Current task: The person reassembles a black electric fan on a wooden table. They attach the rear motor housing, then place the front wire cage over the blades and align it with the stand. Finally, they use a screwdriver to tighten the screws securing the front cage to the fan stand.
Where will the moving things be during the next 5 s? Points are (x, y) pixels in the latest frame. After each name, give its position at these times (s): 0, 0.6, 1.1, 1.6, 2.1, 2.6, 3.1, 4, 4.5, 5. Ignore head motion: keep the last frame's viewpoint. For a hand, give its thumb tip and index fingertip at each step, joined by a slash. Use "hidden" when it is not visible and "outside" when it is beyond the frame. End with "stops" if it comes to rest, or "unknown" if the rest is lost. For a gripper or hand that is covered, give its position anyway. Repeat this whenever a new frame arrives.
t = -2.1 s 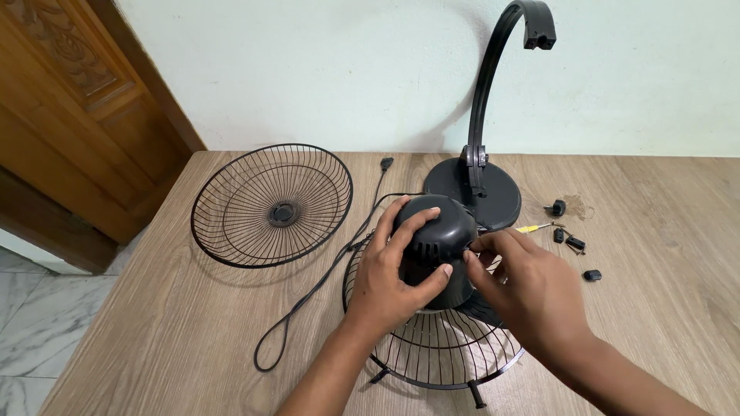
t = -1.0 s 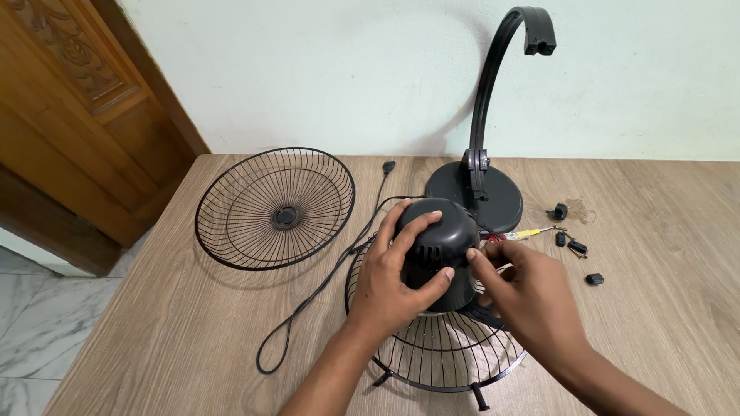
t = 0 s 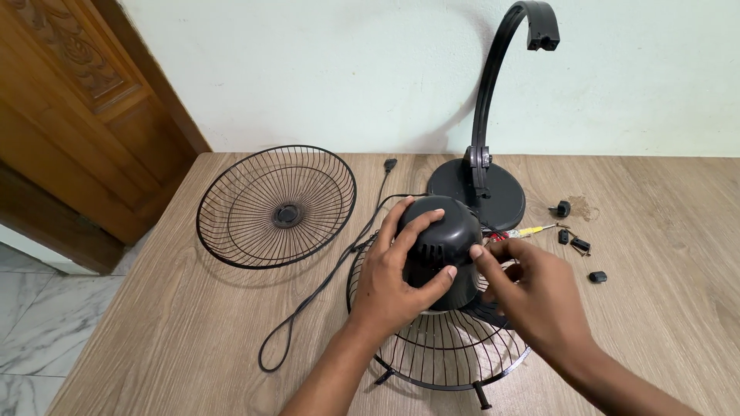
small black control knob: (598, 277) (598, 277) (598, 277) (598, 277) (598, 277) (598, 277) (558, 267) (493, 250) (489, 235) (494, 237)
left hand: (452, 276)/(438, 213) (450, 274)/(436, 213) (451, 276)/(437, 214) (450, 273)/(437, 212) (453, 276)/(439, 214) (450, 274)/(436, 214) (452, 273)/(437, 213) (470, 277)/(425, 210) (467, 272)/(417, 204) (466, 271)/(417, 203)
right hand: (472, 253)/(482, 263) (468, 254)/(482, 262) (477, 272)/(478, 253) (474, 254)/(481, 265) (477, 270)/(483, 255) (477, 253)/(481, 271) (581, 272)/(576, 257) (494, 260)/(493, 246) (498, 244)/(494, 229) (509, 247)/(494, 231)

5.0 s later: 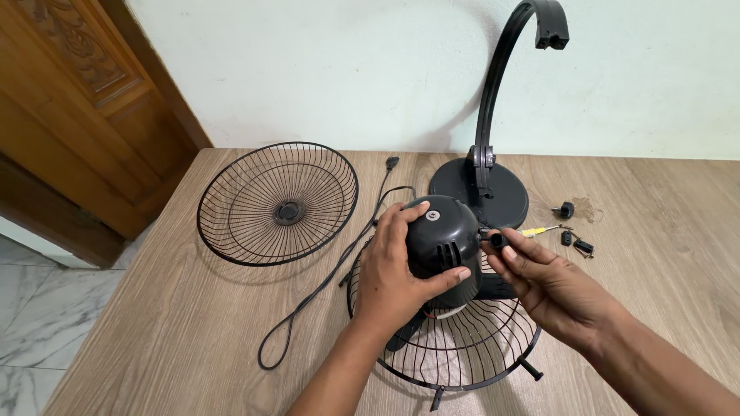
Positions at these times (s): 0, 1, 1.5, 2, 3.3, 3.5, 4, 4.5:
right hand: (512, 251)/(496, 235) (500, 254)/(496, 243) (498, 254)/(496, 246) (494, 251)/(498, 251) (508, 241)/(493, 230) (512, 249)/(498, 236) (505, 252)/(499, 242) (497, 253)/(494, 239)

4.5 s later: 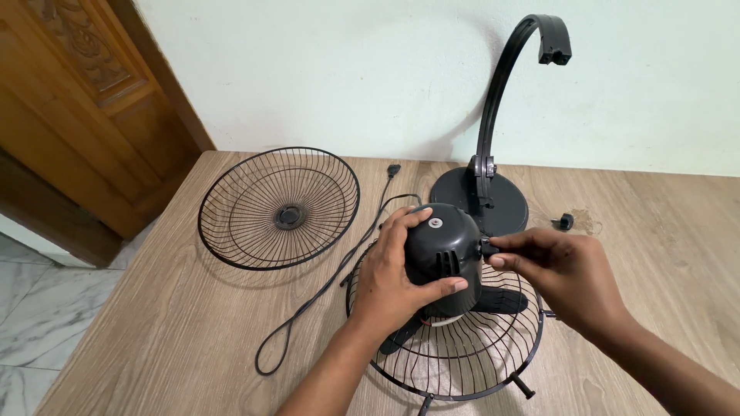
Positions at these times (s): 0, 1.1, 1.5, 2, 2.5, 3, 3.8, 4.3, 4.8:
black fan motor with blades and rear cage: (445, 284) (444, 283) (442, 281) (443, 279) (443, 278) (443, 279) (444, 282) (444, 282) (451, 263)
small black control knob: (489, 248) (483, 241) (485, 240) (487, 239) (484, 241) (486, 243) (489, 245) (485, 252) (458, 270)
left hand: (468, 289)/(422, 213) (466, 288)/(424, 210) (466, 284)/(422, 208) (467, 283)/(423, 209) (466, 284)/(422, 207) (468, 285)/(424, 206) (376, 263)/(359, 253) (413, 219)/(409, 222) (348, 237)/(380, 231)
right hand: (498, 261)/(495, 247) (492, 250)/(511, 262) (486, 225)/(490, 268) (485, 241)/(497, 239) (484, 252)/(490, 239) (480, 230)/(489, 268) (538, 249)/(543, 252) (512, 258)/(517, 287) (523, 229)/(544, 236)

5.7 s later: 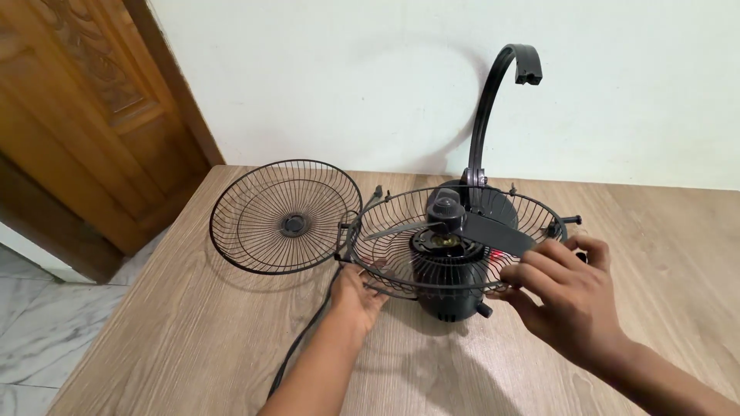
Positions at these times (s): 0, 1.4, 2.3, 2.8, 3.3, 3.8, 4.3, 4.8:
black fan motor with blades and rear cage: (450, 252) (439, 250) stops
round black wire front cage: (287, 217) (287, 217) (287, 217) (282, 222) (251, 159) (345, 148) (394, 176) (436, 218)
small black control knob: (484, 310) (461, 296) (459, 293) (460, 298) (459, 296) (462, 290) stops
left hand: (356, 265)/(371, 262) (323, 219)/(371, 253) (309, 223)/(344, 253) (292, 277)/(296, 280) (268, 190)/(262, 192) (228, 126)/(250, 116) (274, 179)/(295, 168) (327, 196)/(333, 237)
right hand: (493, 289)/(511, 283) (493, 313)/(504, 302) (510, 240)/(530, 212) (495, 234)/(510, 200) (482, 231)/(491, 222) (532, 179)/(509, 191) (531, 166)/(500, 176) (540, 212)/(531, 206)

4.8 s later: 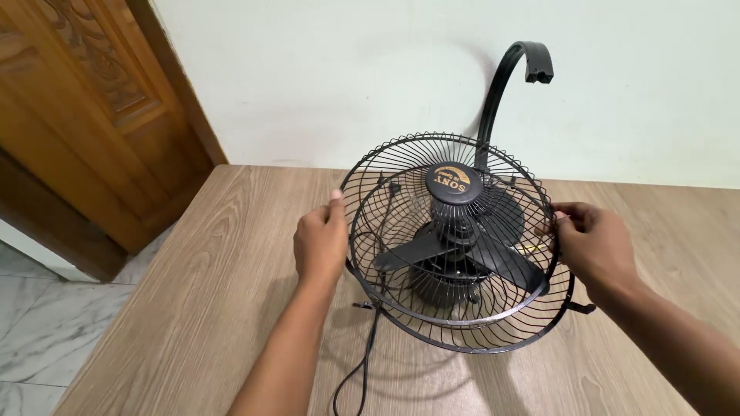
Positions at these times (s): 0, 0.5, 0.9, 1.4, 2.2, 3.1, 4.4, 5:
black fan motor with blades and rear cage: (453, 260) (453, 260) (453, 260) (453, 260) (446, 265) (450, 266) (452, 239) (456, 233)
round black wire front cage: (449, 220) (461, 236) (461, 238) (460, 241) (459, 240) (463, 242) (462, 254) (461, 259)
left hand: (338, 196)/(343, 238) (378, 212)/(347, 236) (379, 223)/(353, 254) (362, 232)/(347, 242) (348, 245)/(349, 238) (351, 246)/(351, 236) (353, 208)/(357, 213) (349, 212)/(356, 213)
right hand: (559, 216)/(549, 210) (567, 222)/(559, 221) (565, 223)/(556, 220) (563, 225)/(556, 218) (556, 199)/(554, 226) (540, 205)/(550, 231) (523, 187)/(516, 191) (521, 190)/(518, 198)

